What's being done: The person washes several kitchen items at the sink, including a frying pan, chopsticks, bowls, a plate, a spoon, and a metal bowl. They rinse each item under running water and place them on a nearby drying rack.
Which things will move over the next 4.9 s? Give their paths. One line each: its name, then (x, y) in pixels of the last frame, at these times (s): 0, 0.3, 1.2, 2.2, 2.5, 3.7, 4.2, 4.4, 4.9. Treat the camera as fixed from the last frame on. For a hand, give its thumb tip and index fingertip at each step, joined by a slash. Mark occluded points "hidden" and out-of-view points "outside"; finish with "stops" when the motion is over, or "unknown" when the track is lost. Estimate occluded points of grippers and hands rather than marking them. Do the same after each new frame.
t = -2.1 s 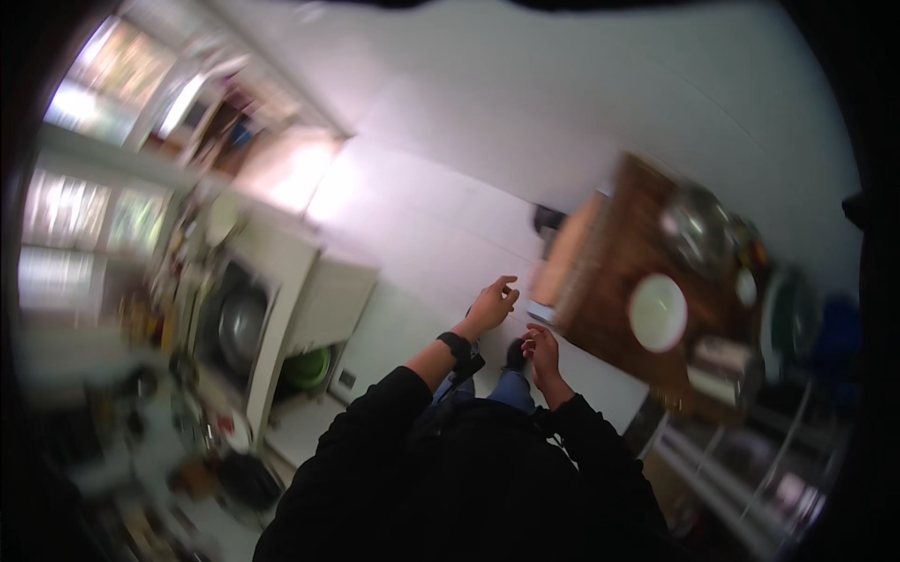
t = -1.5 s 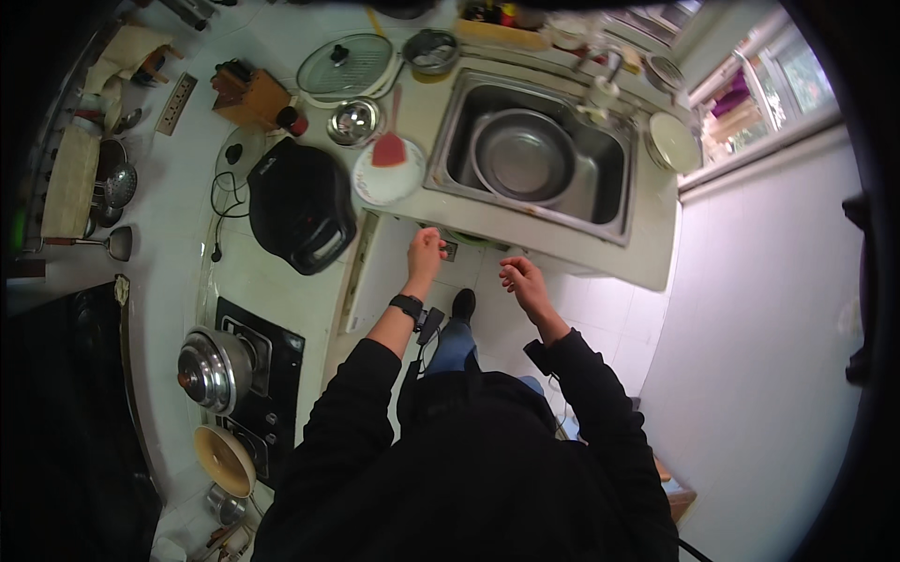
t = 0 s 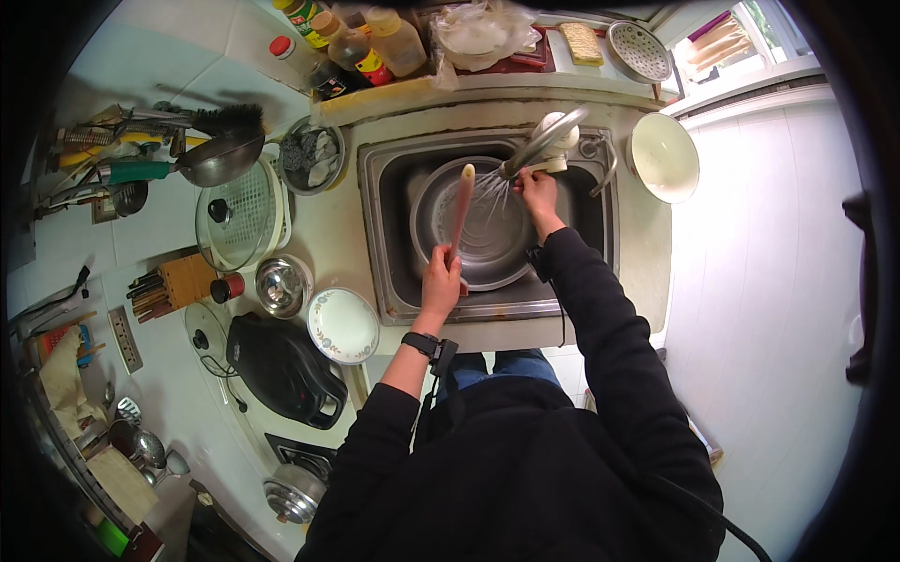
pink silicone spatula: (458, 228) (479, 225) (427, 175) (419, 211) (467, 197) (443, 212) (445, 225) (451, 228) (467, 249)
left hand: (458, 256)/(453, 250) (473, 247)/(469, 241) (442, 171)/(440, 172) (429, 208)/(427, 199) (459, 193)/(462, 190) (432, 212)/(431, 202) (439, 223)/(438, 218) (456, 234)/(451, 225) (468, 263)/(467, 256)
right hand: (521, 168)/(518, 170) (518, 199)/(518, 193) (513, 201)/(505, 199) (492, 187)/(489, 182) (536, 198)/(537, 200) (522, 166)/(515, 169) (524, 168)/(520, 171) (496, 214)/(498, 192) (475, 269)/(469, 263)

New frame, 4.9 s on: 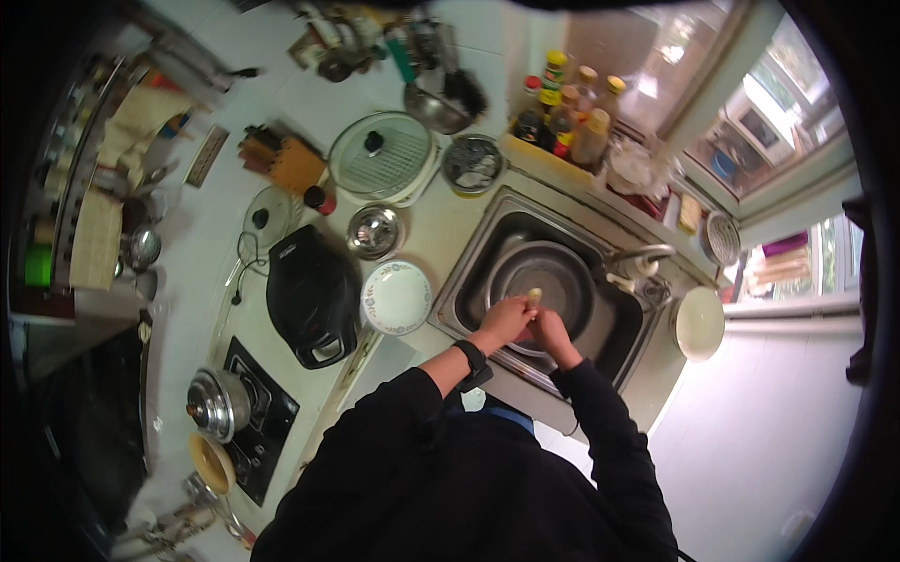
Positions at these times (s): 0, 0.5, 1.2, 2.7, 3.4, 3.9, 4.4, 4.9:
pink silicone spatula: (533, 305) (359, 291) (129, 277) (137, 286) stops
white bowl with floral rim: (397, 298) (397, 298) hidden (409, 300) (410, 309) (505, 291) (524, 290) (533, 291)
left hand: (536, 309)/(537, 305) (328, 311)/(331, 303) (112, 287)/(116, 278) (379, 285)/(372, 287) (384, 325)/(382, 334) (484, 289)/(486, 267) (496, 289)/(500, 278) (505, 295)/(509, 292)
right hand: (528, 323)/(526, 317) (347, 319)/(345, 311) (116, 287)/(120, 283) (452, 325)/(459, 317) (437, 310)/(443, 311) (603, 278)/(595, 277) (600, 274)/(593, 272) (597, 279)/(594, 280)

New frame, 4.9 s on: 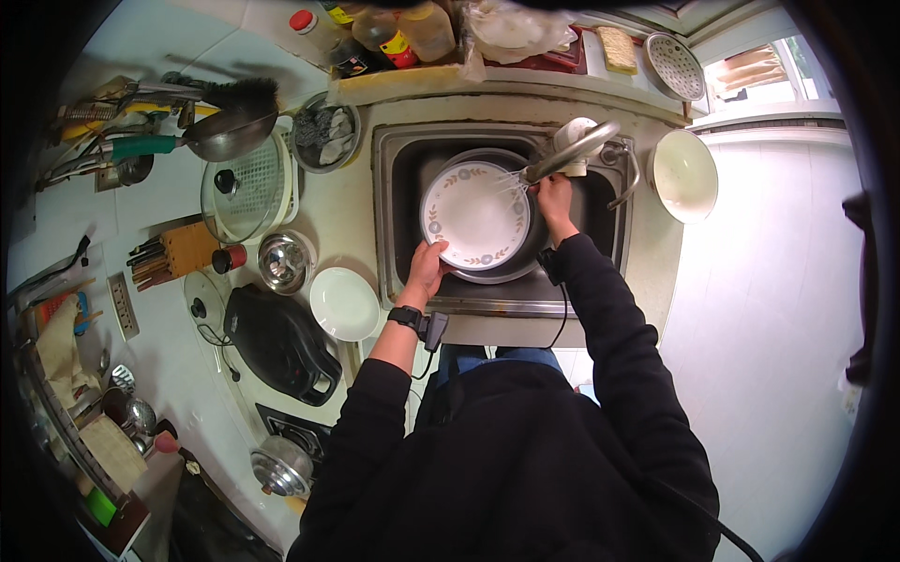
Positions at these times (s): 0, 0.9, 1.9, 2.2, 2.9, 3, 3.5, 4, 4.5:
white bowl with floral rim: (475, 215) (476, 216) (502, 204) (511, 205) (484, 214) (491, 220) (491, 196) (466, 206) (474, 215)
left hand: (444, 242)/(448, 233) (436, 228)/(441, 218) (463, 219)/(471, 207) (469, 203)/(473, 196) (428, 208)/(443, 206) (434, 207)/(444, 202) (458, 210)/(463, 205) (438, 223)/(439, 213) (434, 244)/(439, 214)
right hand: (539, 167)/(537, 168) (515, 231)/(504, 221) (540, 195)/(539, 194) (553, 207)/(547, 207) (534, 186)/(517, 187) (533, 196)/(518, 190) (558, 186)/(555, 175) (547, 165)/(538, 166) (516, 206)/(512, 183)

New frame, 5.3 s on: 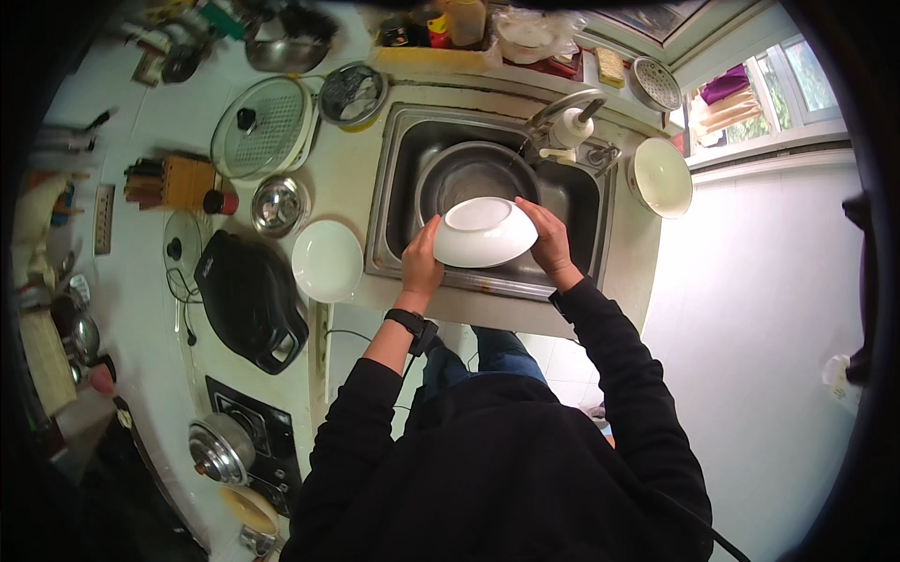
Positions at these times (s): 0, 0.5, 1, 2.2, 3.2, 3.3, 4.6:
white bowl with floral rim: (484, 233) (403, 369) (373, 477) (372, 508) (340, 493) (340, 493) hidden
left hand: (439, 239)/(438, 217) (383, 401)/(393, 395) (374, 504)/(382, 493) (388, 532)/(387, 535) (368, 517)/(366, 515) (368, 516)/(366, 514) (360, 526)/(356, 518)
right hand: (527, 222)/(519, 201) (435, 363)/(439, 362) (387, 465)/(394, 462) (371, 507)/(376, 504) (338, 489)/(340, 489) (337, 490)/(339, 490) (363, 505)/(359, 501)

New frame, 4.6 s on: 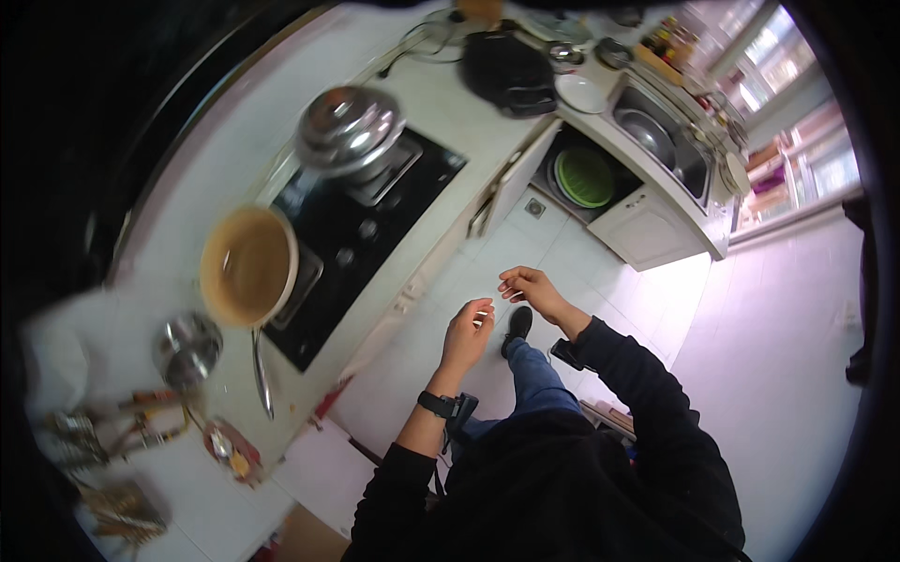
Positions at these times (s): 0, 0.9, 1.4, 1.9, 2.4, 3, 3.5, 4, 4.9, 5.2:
plain white shallow bowl: (579, 94) (578, 97) (621, 95) (661, 113) (668, 115) (672, 110) (677, 114) (677, 109) (678, 122) (663, 112)
left hand: (490, 314)/(488, 301) (564, 123)/(565, 128) (598, 108)/(594, 108) (637, 118)/(634, 121) (644, 122)/(642, 124) (645, 113)/(645, 118) (651, 116)/(650, 121) (647, 106)/(649, 117) (649, 122)/(648, 126) (642, 106)/(641, 110)
right hand: (512, 281)/(502, 279) (632, 130)/(625, 129) (680, 143)/(675, 144) (681, 138)/(674, 139) (681, 141)/(673, 145) (674, 138)/(666, 135) (678, 143)/(671, 141) (681, 136)/(679, 125) (684, 145)/(679, 149) (667, 141)/(660, 140)

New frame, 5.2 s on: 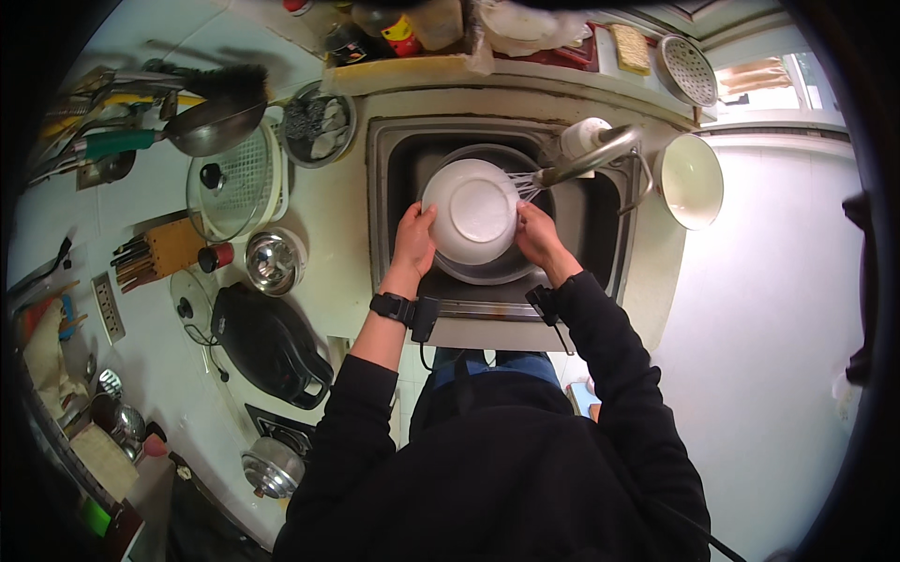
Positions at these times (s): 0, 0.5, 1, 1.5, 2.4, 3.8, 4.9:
plain white shallow bowl: (471, 211) (492, 225) (478, 207) (464, 220) (463, 250) (453, 509) (392, 475)
left hand: (432, 205)/(437, 202) (443, 209)/(457, 207) (444, 227)/(450, 216) (434, 238)/(433, 221) (424, 256)/(423, 235) (466, 518)/(473, 509) (420, 495)/(419, 491)
right hand: (519, 201)/(507, 199) (541, 195)/(532, 202) (554, 172)/(544, 170) (546, 178)/(539, 172) (518, 228)/(503, 212) (448, 505)/(445, 498) (397, 472)/(398, 471)

